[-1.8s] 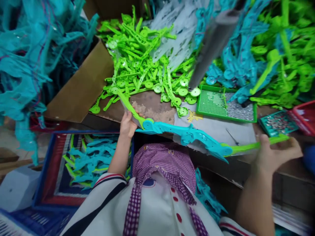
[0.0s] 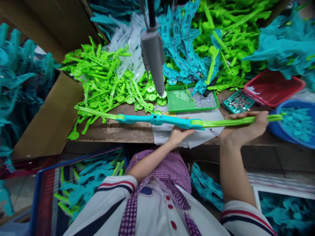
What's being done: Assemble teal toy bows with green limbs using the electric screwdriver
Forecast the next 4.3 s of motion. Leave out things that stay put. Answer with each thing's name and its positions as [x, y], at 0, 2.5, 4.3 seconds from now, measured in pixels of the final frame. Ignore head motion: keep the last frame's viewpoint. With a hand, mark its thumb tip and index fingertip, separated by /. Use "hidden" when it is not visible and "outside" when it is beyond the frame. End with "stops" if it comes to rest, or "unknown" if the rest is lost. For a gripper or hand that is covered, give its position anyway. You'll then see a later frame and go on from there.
teal toy bow with green limbs: [157, 119] [167, 127] [166, 126]
small mallet with black handle: [212, 85] [212, 85] [246, 53]
right hand: [265, 114]/[252, 115] [185, 126]/[185, 133] [279, 30]/[247, 55]

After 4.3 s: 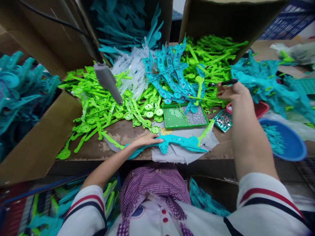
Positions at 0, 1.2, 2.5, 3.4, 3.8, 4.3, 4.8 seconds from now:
teal toy bow with green limbs: [164, 142] [151, 151] [150, 153] [165, 149] [166, 149] [161, 152] [159, 152]
small mallet with black handle: [224, 83] [231, 164] [198, 158] [172, 138] [148, 156] [143, 155] [140, 151]
left hand: [164, 143]/[158, 144] [145, 153]/[157, 147] [145, 160]/[160, 156] [133, 163]/[132, 153] [109, 164]/[109, 166] stops
right hand: [243, 71]/[225, 85] [226, 169]/[224, 163] [201, 170]/[201, 174] [170, 145]/[169, 148] [150, 163]/[154, 162] [146, 161]/[154, 164] [144, 155]/[150, 157]

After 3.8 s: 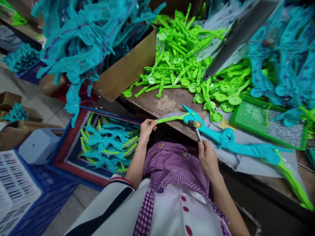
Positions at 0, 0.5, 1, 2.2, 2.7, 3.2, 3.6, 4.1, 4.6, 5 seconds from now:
teal toy bow with green limbs: [226, 140] [224, 139] [224, 138] [239, 135] [243, 131] [244, 127] [244, 127] [246, 126] stops
small mallet with black handle: [198, 135] [198, 130] [192, 125] hidden hidden hidden hidden hidden hidden hidden
left hand: [158, 120]/[155, 122] [160, 119]/[156, 121] [160, 119]/[156, 121] [161, 113]/[158, 108] [165, 105]/[160, 100] [165, 101]/[159, 99] [180, 107]/[173, 103] [183, 107]/[175, 102] [184, 108]/[172, 104] [183, 108]/[174, 104]
right hand: [198, 142]/[197, 144] [198, 137]/[201, 145] [194, 132]/[197, 137] unknown

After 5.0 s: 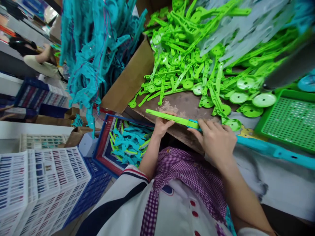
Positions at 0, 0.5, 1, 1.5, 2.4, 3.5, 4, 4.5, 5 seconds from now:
teal toy bow with green limbs: [271, 150] [269, 155] [270, 159] [264, 165] [258, 190] [252, 174] [250, 175] [245, 163] [249, 161]
left hand: [176, 120]/[170, 115] [175, 125]/[171, 117] [179, 125]/[172, 117] [177, 130]/[170, 122] [168, 125]/[161, 110] [173, 128]/[177, 121] [177, 120]/[175, 119] [185, 119]/[180, 112] [184, 119]/[180, 112]
right hand: [189, 128]/[199, 121] [192, 129]/[198, 122] [191, 131]/[197, 122] [194, 136]/[196, 126] [211, 158]/[205, 136] [210, 157]/[214, 155] [206, 149]/[208, 143] [292, 140]/[278, 135] outside

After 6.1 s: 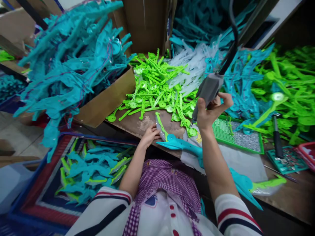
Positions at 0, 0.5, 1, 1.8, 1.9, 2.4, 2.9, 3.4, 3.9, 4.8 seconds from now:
teal toy bow with green limbs: [201, 155] [197, 152] [196, 151] [199, 152] [197, 151] [198, 151] [197, 152] [195, 148] [194, 148] [188, 148]
gray electric screwdriver: [207, 95] [200, 99] [192, 100] [180, 101] [178, 101] [173, 106] [180, 104] [181, 107] [176, 102] [169, 93]
right hand: [198, 99]/[212, 85] [198, 104]/[200, 91] unknown

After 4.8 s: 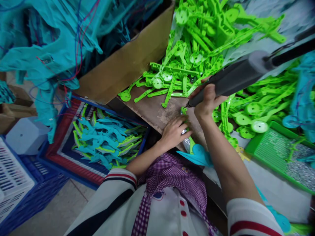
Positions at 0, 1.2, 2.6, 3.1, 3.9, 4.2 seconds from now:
teal toy bow with green limbs: [229, 172] [237, 179] [235, 183] [233, 179] [229, 175] [235, 185]
gray electric screwdriver: [230, 79] [256, 89] outside stops
left hand: [192, 132]/[192, 127] [186, 116]/[184, 107] [185, 116]/[184, 106] [185, 116]/[183, 108] [189, 110]/[186, 105] [183, 110]/[184, 108]
right hand: [208, 85]/[199, 85] [242, 91]/[225, 93] [181, 106]/[184, 111] [179, 107]/[184, 111] [178, 106]/[181, 109] [180, 109]/[183, 115]

